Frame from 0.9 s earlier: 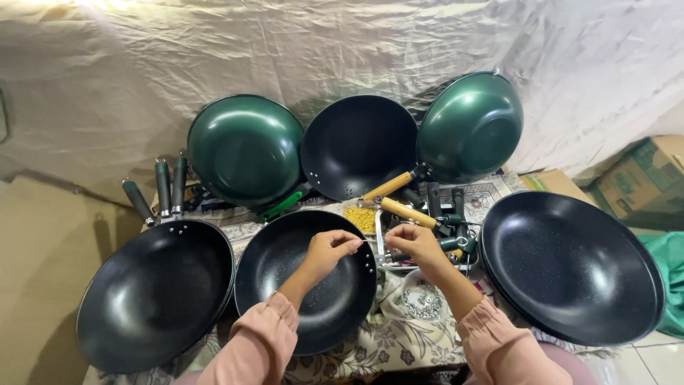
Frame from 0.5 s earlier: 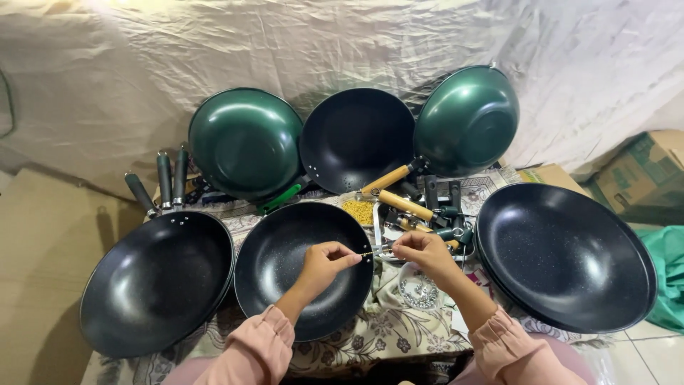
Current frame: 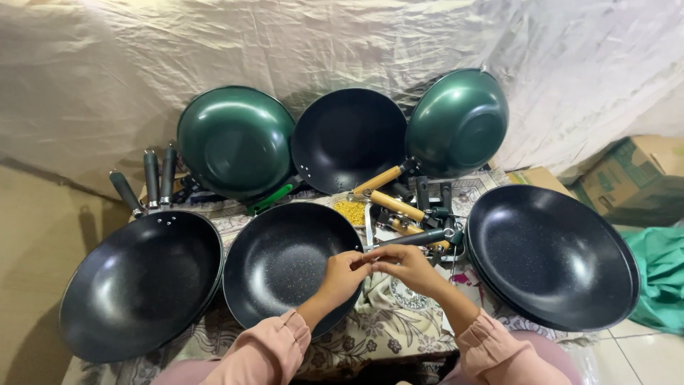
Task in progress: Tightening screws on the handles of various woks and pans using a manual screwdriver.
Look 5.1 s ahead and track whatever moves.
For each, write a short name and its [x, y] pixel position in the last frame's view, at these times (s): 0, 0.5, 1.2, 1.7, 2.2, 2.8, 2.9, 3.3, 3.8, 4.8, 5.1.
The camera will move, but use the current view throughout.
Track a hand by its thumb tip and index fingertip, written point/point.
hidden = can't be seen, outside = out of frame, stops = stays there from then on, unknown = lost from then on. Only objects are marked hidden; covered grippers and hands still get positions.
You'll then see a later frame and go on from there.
pink and white label tag: hidden hidden hidden hidden hidden [394, 225] [395, 223] [380, 226] [363, 244] stops
thin gold twist tie: [371, 262] [386, 258] hidden hidden hidden hidden hidden hidden hidden hidden hidden
left hand: [375, 267]/[373, 265] [384, 259]/[385, 257] [383, 232]/[384, 230] [376, 237]/[377, 236] [377, 234]/[377, 233] [384, 225]/[381, 224] [383, 225]/[381, 223] [368, 240]/[367, 237] [352, 258]/[353, 252] [359, 247]/[356, 241] [361, 248]/[356, 242]
right hand: [371, 268]/[367, 255] [389, 262]/[388, 253] [400, 228]/[402, 227] [398, 232]/[401, 236] [400, 230]/[401, 233] [405, 224]/[405, 225] [405, 222]/[404, 223] [397, 224]/[395, 224] [372, 233]/[371, 232] [365, 234]/[363, 228] [365, 234]/[363, 230]

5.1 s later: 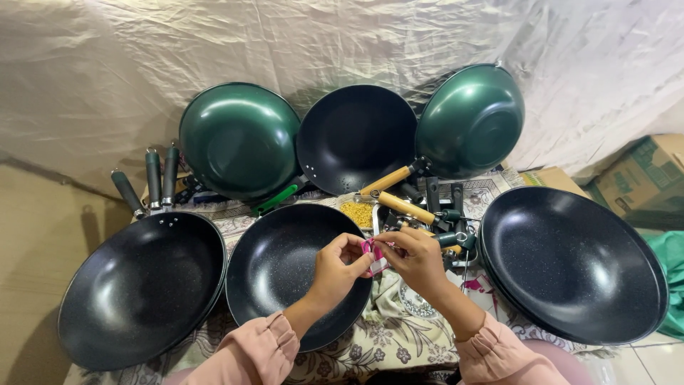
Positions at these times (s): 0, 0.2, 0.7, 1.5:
left hand: [374, 255]/[368, 248] [373, 256]/[369, 248] [372, 259]/[368, 249] [361, 242]/[369, 243]

